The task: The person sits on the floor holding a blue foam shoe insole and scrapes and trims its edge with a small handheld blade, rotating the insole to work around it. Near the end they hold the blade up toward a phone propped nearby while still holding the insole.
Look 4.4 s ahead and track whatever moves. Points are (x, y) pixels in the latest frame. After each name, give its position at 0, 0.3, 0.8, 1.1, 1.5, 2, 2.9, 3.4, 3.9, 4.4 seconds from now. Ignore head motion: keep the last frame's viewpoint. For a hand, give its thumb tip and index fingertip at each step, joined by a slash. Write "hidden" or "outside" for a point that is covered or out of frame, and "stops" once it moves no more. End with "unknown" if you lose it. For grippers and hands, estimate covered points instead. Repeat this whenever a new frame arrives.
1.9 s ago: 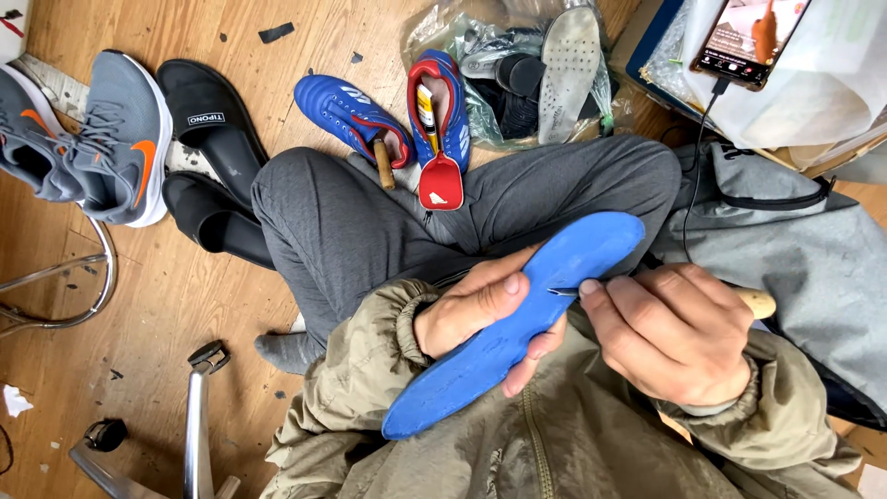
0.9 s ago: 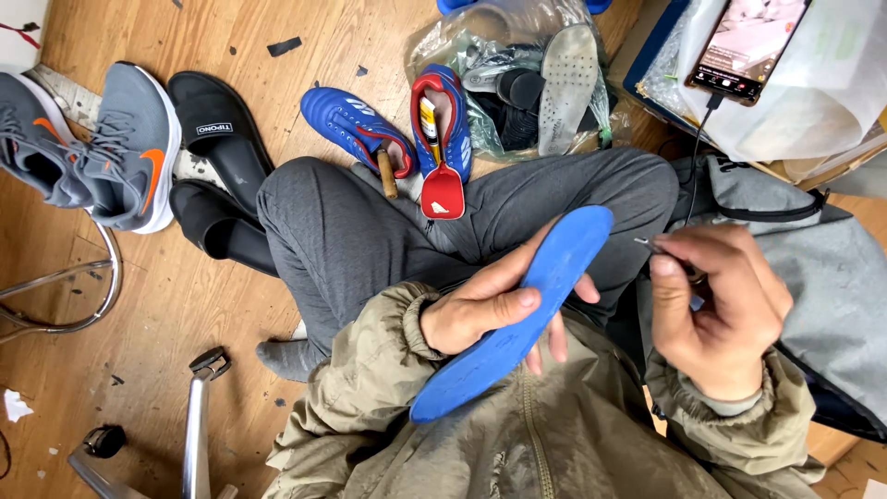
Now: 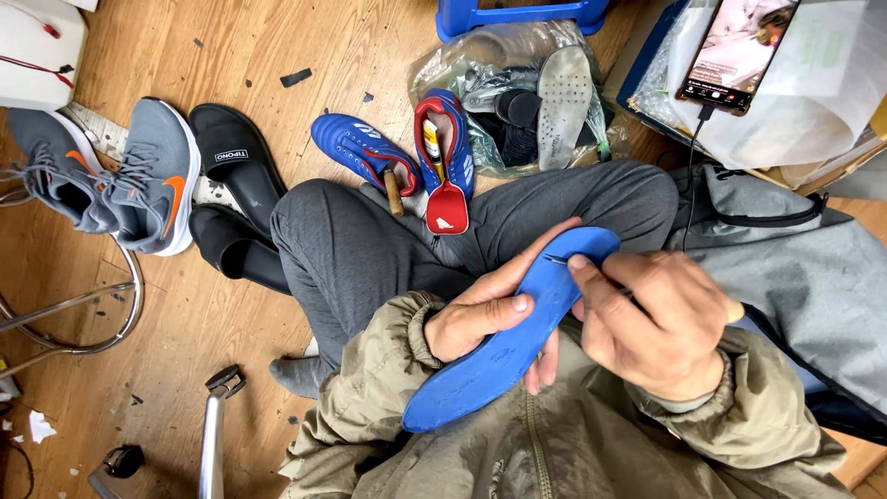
blue foam insole: (516, 337) (516, 337) (516, 336) (519, 329) (520, 327) (522, 329) (520, 333) (491, 323) (485, 328) (483, 329)
wooden-handled blade tool: (635, 287) (646, 281) (632, 296) (626, 300) (641, 283) (648, 273) (634, 289) (681, 242) (668, 238) (673, 226)
left hand: (529, 308)/(566, 227) (529, 308)/(566, 232) (529, 303)/(567, 222) (515, 288)/(568, 221) (516, 287)/(569, 222) (521, 288)/(571, 230) (520, 289)/(570, 229) (509, 268)/(574, 265) (508, 274)/(569, 250) (513, 280)/(573, 247)
right hand: (584, 279)/(576, 265) (586, 271)/(580, 259) (575, 304)/(560, 279) (574, 309)/(557, 283) (586, 279)/(566, 263) (587, 275)/(576, 257) (579, 300)/(562, 281) (639, 251)/(609, 244) (606, 247)/(580, 243) (598, 232)/(584, 243)

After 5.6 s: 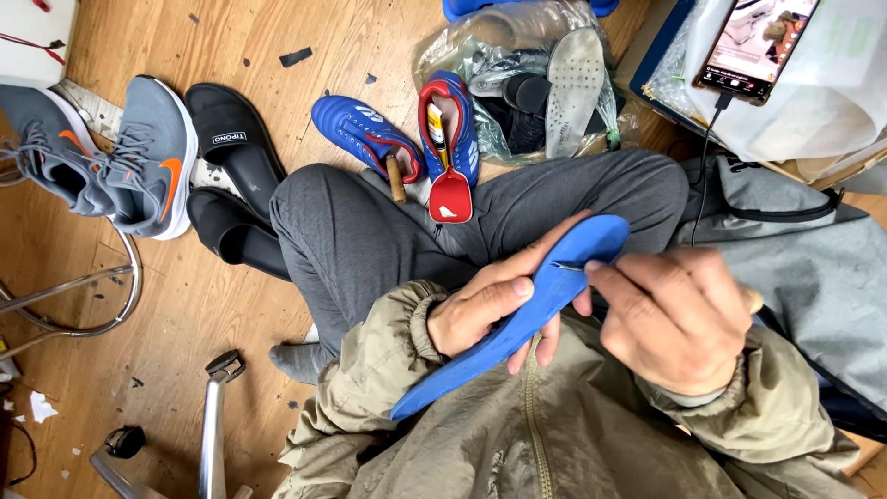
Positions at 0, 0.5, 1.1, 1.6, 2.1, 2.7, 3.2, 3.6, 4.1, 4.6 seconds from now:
blue foam insole: (517, 326) (522, 327) (541, 317) (560, 314) (560, 315) (561, 311) (558, 312) (556, 309) (550, 311) (548, 311)
wooden-handled blade tool: (657, 283) (666, 283) (659, 284) (659, 288) (645, 294) (646, 289) (639, 290) (644, 281) (644, 283) (642, 289)
left hand: (530, 285)/(579, 216) (532, 288)/(577, 214) (536, 291)/(575, 221) (546, 302)/(574, 227) (546, 300)/(572, 228) (557, 302)/(571, 219) (551, 297)/(571, 224) stops
right hand: (606, 283)/(590, 266) (609, 284)/(597, 265) (614, 279)/(596, 264) (598, 268)/(596, 259) (582, 262)/(581, 266) (585, 262)/(589, 267) (576, 269)/(576, 269) (581, 253)/(586, 264) (578, 255)/(591, 269) (557, 272)/(573, 263)

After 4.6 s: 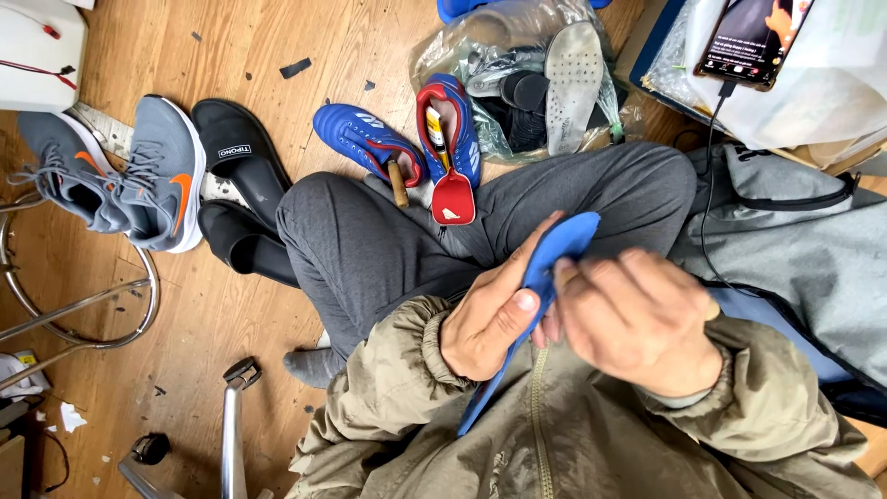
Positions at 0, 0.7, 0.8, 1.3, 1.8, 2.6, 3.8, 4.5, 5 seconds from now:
blue foam insole: (539, 313) (539, 318) (537, 318) (535, 318) (524, 328) stops
wooden-handled blade tool: (633, 288) (634, 283) (631, 286) (638, 283) (642, 285) (633, 283) (637, 281) (646, 269) (643, 276)
right hand: (548, 273)/(563, 264) (573, 251)/(584, 276) (567, 266)/(570, 265) (580, 257)/(579, 266) (579, 261)/(582, 275) (574, 261)/(572, 264) (578, 242)/(588, 273) (593, 241)/(588, 242) (582, 241)/(579, 254)

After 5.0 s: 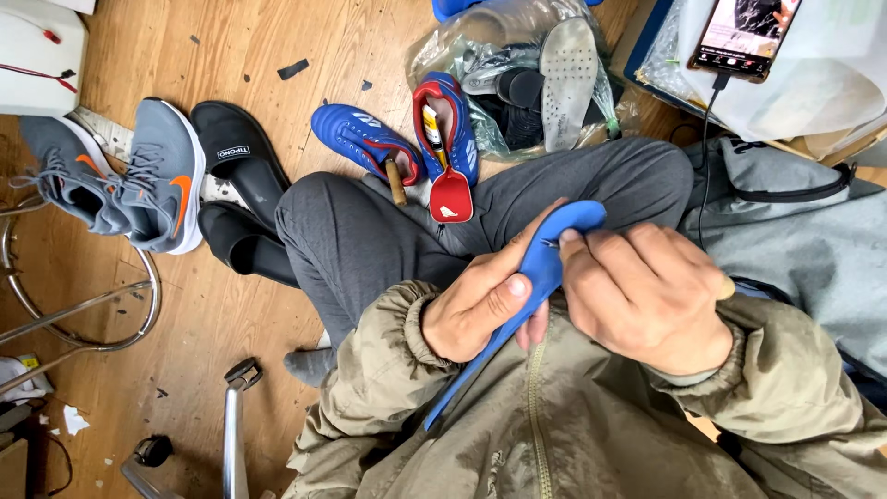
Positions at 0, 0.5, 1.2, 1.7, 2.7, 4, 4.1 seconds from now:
blue foam insole: (518, 317) (520, 315) (515, 314) (517, 315) (481, 306) (490, 323) (491, 323)
wooden-handled blade tool: (638, 266) (638, 266) (621, 279) (616, 290) (654, 294) (625, 262) (616, 282)
left hand: (522, 283)/(556, 203) (524, 283)/(556, 206) (523, 277)/(554, 201) (525, 279)/(563, 210) (490, 268)/(536, 201) (492, 298)/(531, 220) (492, 298)/(530, 219)
right hand: (577, 232)/(574, 245) (577, 241)/(567, 241) (551, 270)/(552, 254) (539, 281)/(546, 267) (622, 269)/(622, 260) (588, 246)/(575, 239) (578, 265)/(563, 253)

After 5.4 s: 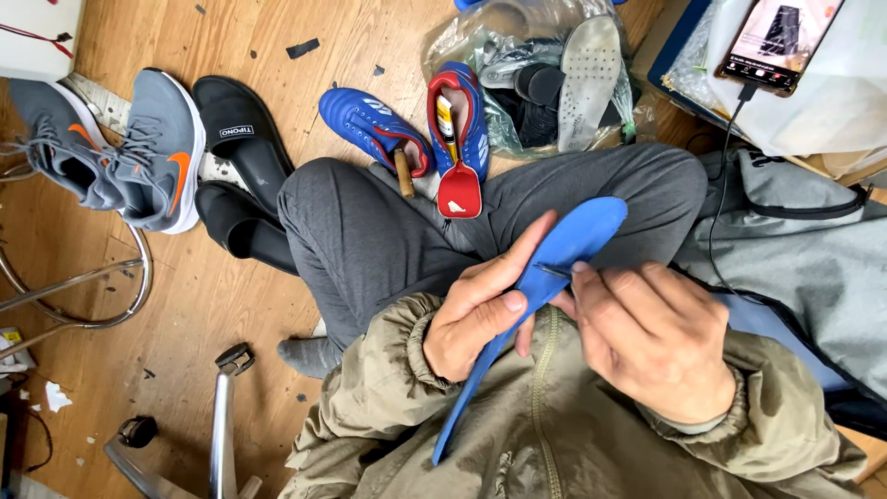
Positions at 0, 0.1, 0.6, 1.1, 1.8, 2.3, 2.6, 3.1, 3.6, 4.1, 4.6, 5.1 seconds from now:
blue foam insole: (513, 326) (512, 326) (512, 323) (511, 324) (517, 317) (518, 312) (517, 304) (519, 298) (514, 297) (513, 291) (503, 298) (489, 290)
wooden-handled blade tool: (628, 297) (641, 280) (627, 293) (622, 295) (628, 272) (618, 276) (600, 290) (573, 295) (563, 306) (589, 325) (565, 312) (537, 320)
left hand: (524, 299)/(550, 216) (524, 299)/(550, 216) (517, 297)/(541, 216) (516, 296)/(540, 216) (520, 292)/(543, 210) (518, 286)/(536, 206) (513, 278)/(531, 195) (508, 281)/(520, 194) (502, 275)/(512, 184) (492, 268)/(512, 174) (478, 276)/(510, 172) (461, 268)/(478, 166)
right hand: (593, 260)/(592, 253) (596, 263)/(592, 253) (570, 274)/(575, 265) (576, 271)/(574, 274) (594, 250)/(581, 247) (582, 256)/(572, 251) (566, 271)/(558, 258) (540, 276)/(544, 266) (542, 307)/(529, 267) (572, 330)/(593, 300) (567, 333)/(589, 300) (541, 340)/(552, 301)

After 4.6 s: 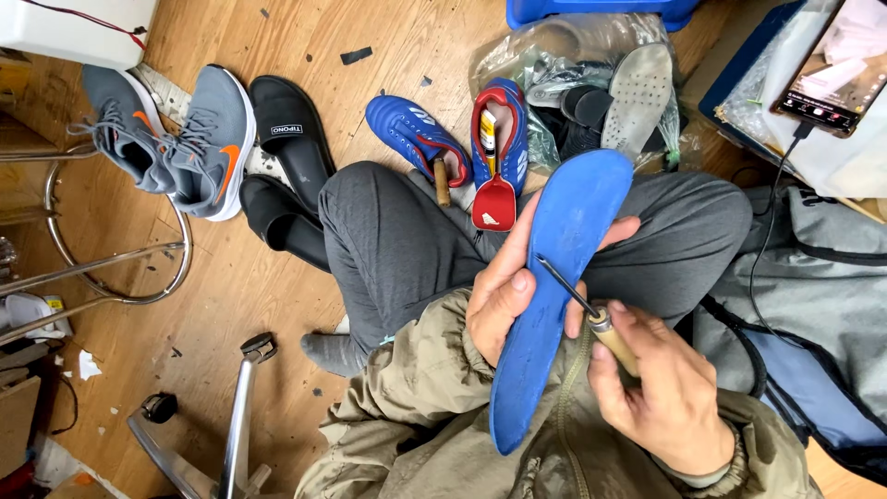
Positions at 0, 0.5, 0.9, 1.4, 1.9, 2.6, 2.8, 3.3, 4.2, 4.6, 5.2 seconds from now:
blue foam insole: (545, 301) (530, 292) (532, 290) (542, 292) (544, 289) (554, 291) (551, 289) (554, 284) (496, 274) (488, 269) (488, 269)
wooden-handled blade tool: (600, 322) (571, 327) (563, 332) (569, 317) (566, 320) (570, 306) (572, 310) (573, 309) outside outside (863, 186)
left hand: (525, 276)/(557, 179) (507, 268)/(526, 171) (507, 269)/(518, 175) (523, 273)/(536, 181) (520, 264)/(532, 179) (532, 271)/(535, 186) (533, 269)/(535, 183) (534, 260)/(534, 179) (486, 235)/(483, 180) (479, 235)/(474, 184) (478, 234)/(474, 184)
right hand: (601, 343)/(626, 310) (573, 347)/(589, 310) (561, 351)/(579, 313) (569, 337)/(586, 300) (563, 341)/(582, 306) (566, 336)/(581, 299) (570, 333)/(585, 295) (572, 331)/(585, 296) outside outside (845, 202)/(861, 185)

